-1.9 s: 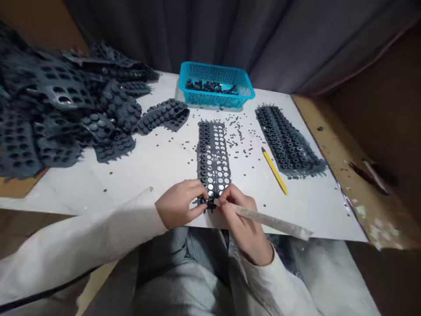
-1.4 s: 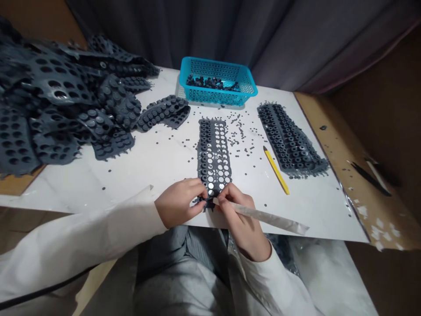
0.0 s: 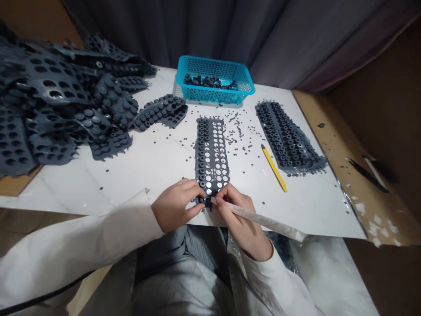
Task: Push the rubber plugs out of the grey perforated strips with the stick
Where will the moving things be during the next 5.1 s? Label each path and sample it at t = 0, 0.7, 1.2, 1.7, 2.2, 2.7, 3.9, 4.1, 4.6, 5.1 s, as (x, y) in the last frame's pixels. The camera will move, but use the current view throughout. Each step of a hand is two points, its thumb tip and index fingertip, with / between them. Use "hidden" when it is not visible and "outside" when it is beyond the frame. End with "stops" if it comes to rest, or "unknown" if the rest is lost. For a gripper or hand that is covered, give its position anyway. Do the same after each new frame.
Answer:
white stick with blade tip: (260, 219) (214, 229) (217, 229) (217, 231) (222, 236) (234, 241) (267, 254) (284, 251) (268, 252) (273, 250)
left hand: (203, 203)/(206, 199) (199, 203)/(211, 183) (199, 202)/(211, 182) (199, 201)/(211, 182) (199, 202)/(210, 182) (198, 201)/(210, 181) (223, 216)/(224, 206) (224, 216)/(219, 205) (228, 224)/(223, 213) (231, 222)/(228, 209)
right hand: (218, 198)/(220, 205) (205, 204)/(211, 209) (206, 204)/(218, 207) (205, 209)/(214, 216) (207, 213)/(218, 223) (216, 213)/(236, 219) (241, 208)/(241, 212) (264, 208)/(259, 206) (228, 219)/(252, 222) (229, 218)/(260, 221)

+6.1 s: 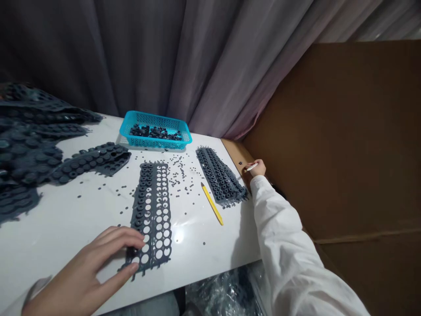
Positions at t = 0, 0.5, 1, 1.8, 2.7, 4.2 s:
white stick with blade tip: (251, 168) hidden hidden (187, 246) (186, 257) (177, 282)
left hand: (134, 262)/(141, 244) (129, 251)/(135, 238) (131, 255)/(141, 242) (131, 256)/(134, 247) (137, 254)/(141, 248) (137, 254)/(142, 249)

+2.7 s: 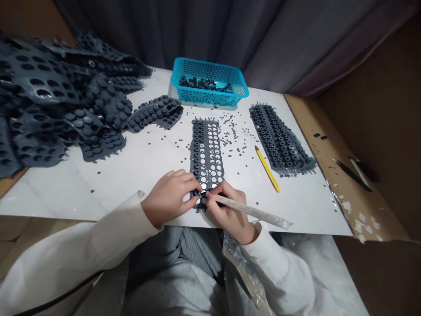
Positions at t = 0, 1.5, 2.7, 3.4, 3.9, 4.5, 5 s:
white stick with blade tip: (249, 210) (240, 226) (246, 223) (241, 225) (218, 220) (222, 213) (226, 218)
right hand: (211, 196)/(214, 201) (207, 198)/(208, 201) (209, 197)/(210, 200) (207, 198)/(208, 200) (201, 196)/(198, 195) (202, 194)/(200, 194) (203, 195)/(203, 196)

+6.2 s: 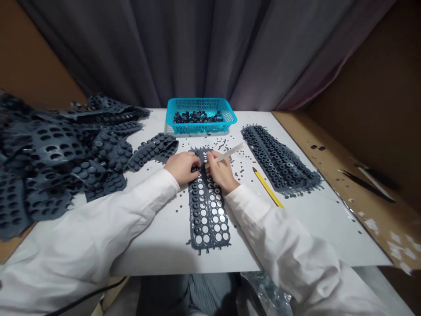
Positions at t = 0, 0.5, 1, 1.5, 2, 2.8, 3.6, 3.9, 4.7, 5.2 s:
white stick with blade tip: (228, 154) (222, 156) (211, 158) (214, 154) (229, 156) (221, 158) (215, 159) (216, 160) (215, 159) (227, 153)
right hand: (208, 153)/(209, 166) (204, 155)/(206, 166) (200, 156)/(199, 163) (201, 156)/(201, 165) (208, 152)/(211, 166) (203, 156)/(208, 167) (199, 159)/(200, 165) (200, 159)/(201, 165) (200, 158)/(201, 166) (206, 154)/(210, 166)

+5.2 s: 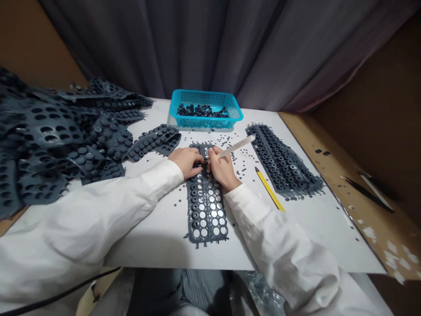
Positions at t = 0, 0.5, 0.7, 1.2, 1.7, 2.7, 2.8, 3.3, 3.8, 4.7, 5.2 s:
left hand: (201, 167)/(203, 164) (199, 163)/(199, 163) (199, 163)/(198, 163) (199, 165)/(200, 164) (198, 165)/(199, 164) (198, 164)/(199, 164) (198, 164)/(199, 164) (197, 163)/(197, 162) (187, 148)/(186, 148) (197, 161)/(199, 159) (196, 159)/(198, 160)

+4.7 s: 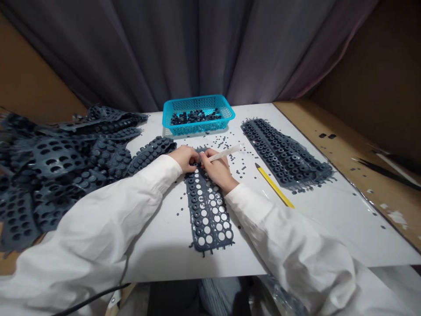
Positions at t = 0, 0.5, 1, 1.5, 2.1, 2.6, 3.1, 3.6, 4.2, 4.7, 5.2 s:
white stick with blade tip: (222, 154) (222, 156) (221, 155) (219, 157) (220, 158) (222, 152) (223, 153) (221, 155) (219, 157) (205, 142) (207, 145)
left hand: (195, 167)/(197, 164) (194, 165)/(196, 166) (195, 167)/(197, 166) (196, 165)/(195, 166) (182, 150)/(181, 151) (193, 146)/(192, 148) (195, 158)/(195, 156) (195, 162)/(196, 161) (194, 159)/(193, 160) stops
right hand: (202, 153)/(204, 163) (202, 154)/(204, 164) (201, 154)/(204, 164) (202, 155)/(204, 164) (202, 156)/(204, 164) (202, 149)/(205, 158) (201, 150)/(204, 159) (201, 152)/(203, 159) (202, 153)/(202, 160) (193, 146)/(195, 153) (195, 147)/(198, 152)

